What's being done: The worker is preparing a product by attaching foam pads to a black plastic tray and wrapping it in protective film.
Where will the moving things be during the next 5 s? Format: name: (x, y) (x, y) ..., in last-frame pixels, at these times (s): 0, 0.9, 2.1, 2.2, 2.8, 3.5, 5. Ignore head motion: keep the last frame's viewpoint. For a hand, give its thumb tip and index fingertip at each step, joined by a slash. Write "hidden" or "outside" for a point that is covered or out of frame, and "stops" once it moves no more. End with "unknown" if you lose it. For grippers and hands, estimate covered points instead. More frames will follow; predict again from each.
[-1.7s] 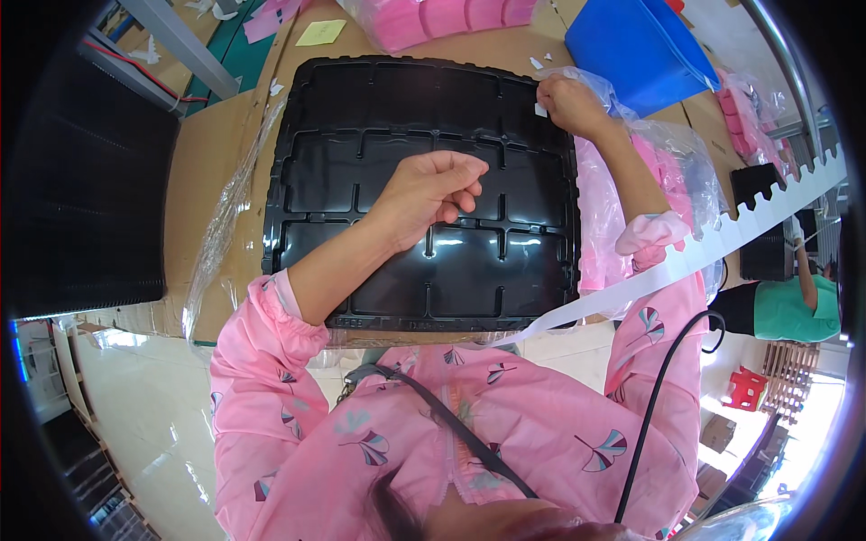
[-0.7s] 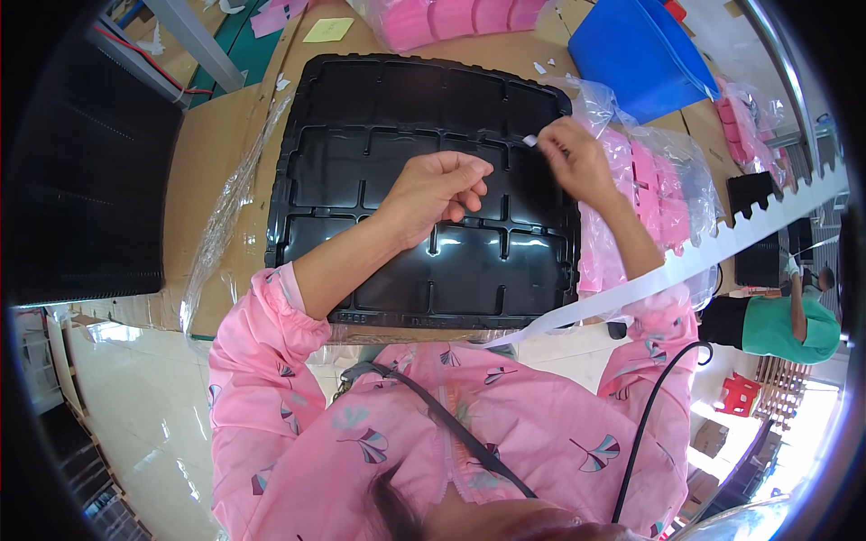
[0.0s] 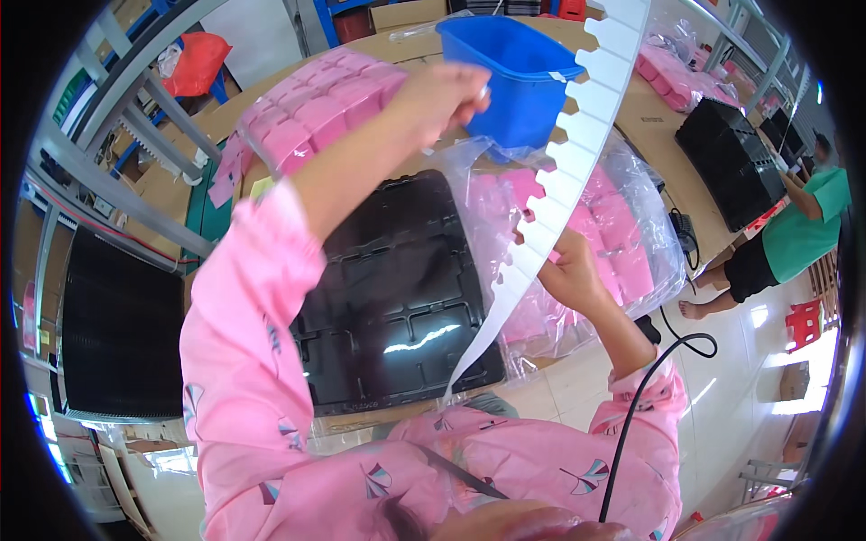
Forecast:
pink foam sheet with cross cutouts: (575, 243) (574, 246) (467, 222) (447, 221) (343, 273) (344, 272) (355, 296)
left hand: (485, 82)/(487, 82) (483, 145)/(486, 142) (404, 207)/(389, 163) (380, 208)/(361, 161) (274, 288)/(261, 263) (273, 296)/(269, 278) (288, 346)/(276, 318)
right hand: (520, 251)/(514, 238) (534, 227)/(537, 220) (487, 150)/(487, 141) (469, 155)/(473, 142) (450, 307)/(428, 267) (465, 293)/(439, 268) (480, 340)/(466, 331)

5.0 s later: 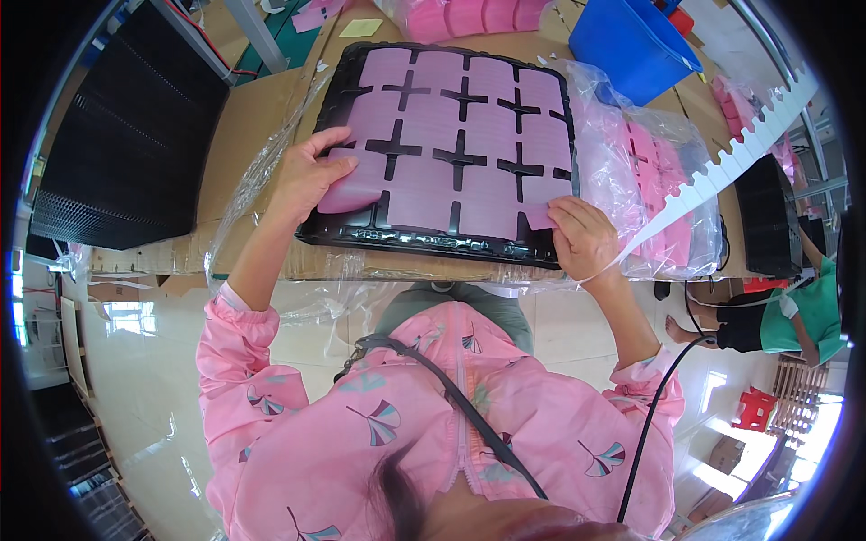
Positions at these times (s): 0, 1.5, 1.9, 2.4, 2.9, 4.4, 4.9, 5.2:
left hand: (354, 163)/(349, 132) (362, 127)/(346, 94) (406, 110)/(388, 78) (403, 107)/(388, 77) (416, 95)/(390, 65) (413, 95)/(383, 60) (414, 111)/(379, 70) (391, 93)/(377, 59)
right hand: (562, 227)/(555, 212) (543, 222)/(556, 197) (502, 124)/(519, 105) (496, 110)/(524, 91) (503, 103)/(532, 85) (513, 99)/(540, 88) (512, 114)/(541, 95) (518, 108)/(539, 85)

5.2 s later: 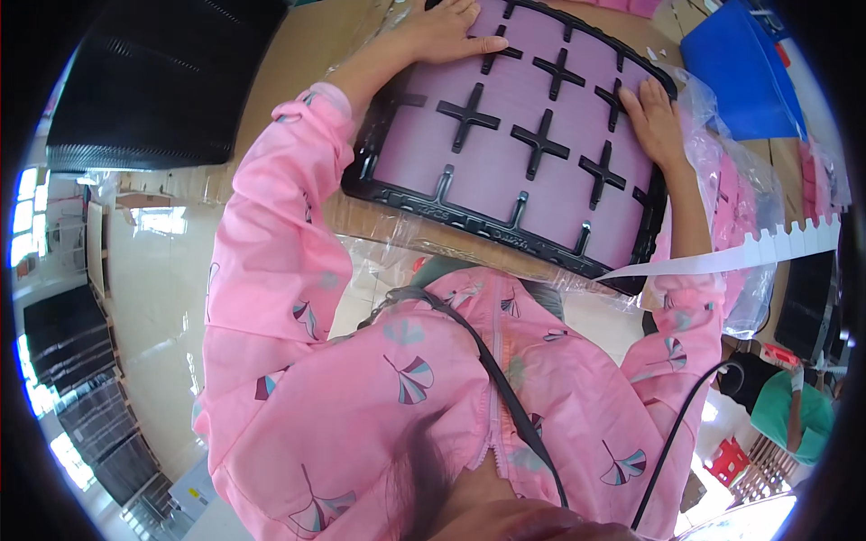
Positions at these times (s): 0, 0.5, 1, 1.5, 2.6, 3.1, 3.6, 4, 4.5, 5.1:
black plastic tray: (517, 124) (517, 124) (517, 124) (517, 124) (517, 124) (517, 124) (517, 124) (517, 124) (517, 124) (534, 77)
pink foam sheet with cross cutouts: (517, 119) (517, 119) (517, 119) (517, 119) (517, 119) (517, 119) (517, 119) (517, 119) (517, 119) (543, 66)
left hand: (485, 46)/(474, 4) (435, 212)/(436, 135) (423, 255)/(429, 164) (416, 255)/(430, 168) (406, 243)/(401, 155) (401, 246)/(393, 158) (407, 244)/(395, 160) (443, 239)/(452, 181) (505, 245)/(525, 218) (525, 156)/(535, 147)
right hand: (621, 102)/(646, 84) (592, 259)/(623, 214) (579, 282)/(593, 243) (588, 281)/(594, 247) (605, 276)/(607, 244) (608, 281)/(616, 251) (604, 284)/(614, 250) (615, 283)/(635, 254) (615, 287)/(630, 272) (711, 309)/(735, 237)

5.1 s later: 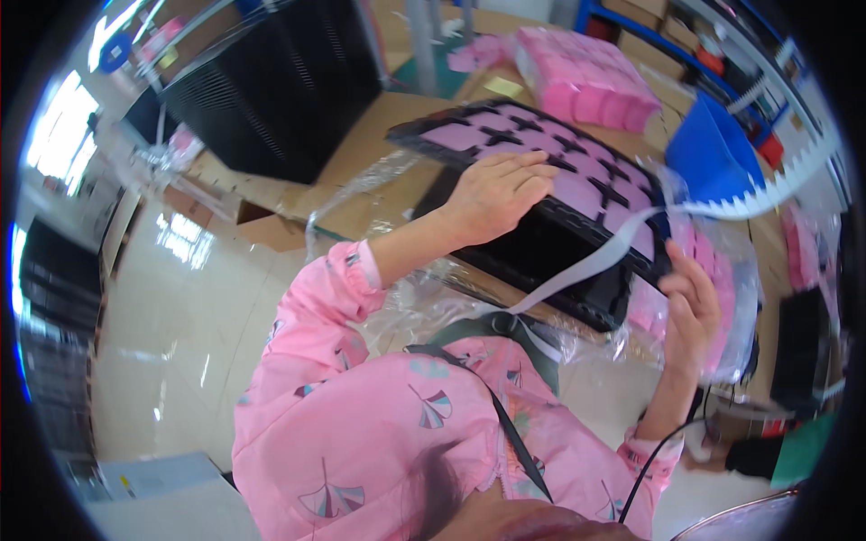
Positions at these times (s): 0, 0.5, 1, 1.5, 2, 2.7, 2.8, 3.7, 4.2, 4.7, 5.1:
black plastic tray: (548, 169) (558, 87) outside (249, 22) (262, 18) (257, 20) (256, 20) hidden hidden hidden hidden
pink foam sheet with cross cutouts: (555, 162) (566, 81) hidden hidden hidden (198, 56) (196, 58) hidden hidden hidden hidden
long white notched adhesive strip: (677, 210) (677, 210) (734, 274) (730, 267) (736, 256) (729, 256) (721, 258) (662, 217) (634, 221) (607, 236) (617, 236)
left hand: (537, 195)/(542, 188) (445, 90)/(456, 80) (158, 10)/(159, 9) (168, 55)/(175, 60) (202, 26)/(180, 45) (253, 27)/(250, 25) (253, 26)/(251, 24) (573, 121)/(586, 103) (660, 209)/(652, 203) (632, 218)/(624, 217) (638, 223)/(623, 228)
right hand: (675, 296)/(686, 248) (790, 286)/(787, 229) (725, 299)/(724, 271) (704, 283)/(703, 274) (711, 281)/(703, 269) (702, 279)/(690, 272) (697, 275)/(685, 268) (633, 229)/(619, 230) (602, 246)/(592, 251) (613, 254)/(635, 238) (615, 245)/(632, 231)

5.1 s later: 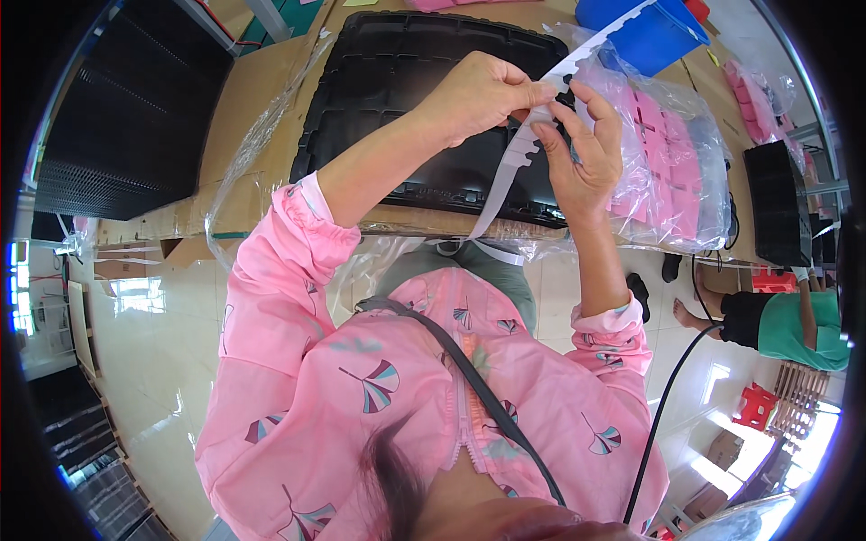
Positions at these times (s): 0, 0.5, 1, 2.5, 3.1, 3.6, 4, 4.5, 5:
long white notched adhesive strip: (537, 115) (538, 128) (509, 125) (517, 111) (518, 110) (511, 104) (617, 136) (605, 133) (603, 126)
small white adhesive tab: hidden hidden (544, 144) (531, 185) stops
small white adhesive tab: hidden hidden hidden hidden hidden (494, 135) (383, 130) (342, 158) (340, 158)
left hand: (559, 94)/(541, 104) (555, 97)/(542, 115) (516, 54)/(518, 77) (537, 79)/(523, 93) (533, 84)/(518, 93) (523, 72)/(513, 79) (588, 166)/(580, 171) (568, 163)/(559, 166) (564, 153)/(553, 154)
right hand: (537, 127)/(555, 105) (542, 129)/(549, 119) (553, 145)/(555, 137) (547, 138)/(553, 121) (513, 129)/(522, 119) (519, 142)/(519, 132) (400, 119)/(400, 118) (348, 148)/(355, 143) (351, 132)/(347, 118)

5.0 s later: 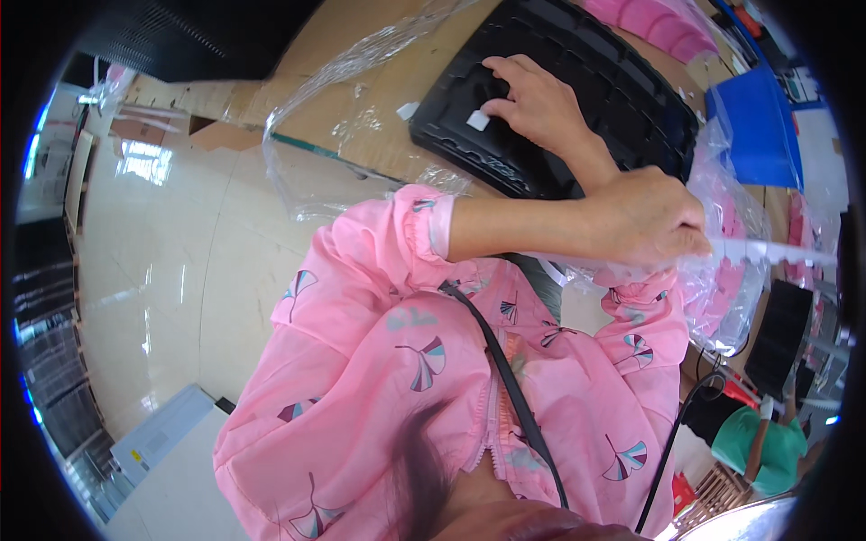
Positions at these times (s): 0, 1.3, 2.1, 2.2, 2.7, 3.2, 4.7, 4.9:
long white notched adhesive strip: (737, 250) (689, 151) (698, 177) (697, 177) (697, 173) (697, 181) (666, 137) (683, 141)
small white adhesive tab: hidden (704, 206) (554, 1) outside outside outside (572, 6) (572, 6)
small white adhesive tab: hidden hidden hidden hidden hidden hidden (677, 177) (702, 132)
left hand: (702, 252)/(687, 241) (707, 136)/(693, 133) (669, 175)/(663, 175) (669, 176)/(662, 175) (665, 167)/(662, 168) (665, 173)/(660, 173) (697, 120)/(688, 119) (695, 137)/(686, 138)
right hand: (491, 97)/(491, 79) (680, 201)/(690, 201) (549, 9)/(550, 10) (548, 7)/(549, 8) (537, 6)/(538, 7) (534, 1)/outside (682, 180)/(692, 184) (710, 137)/(711, 138)

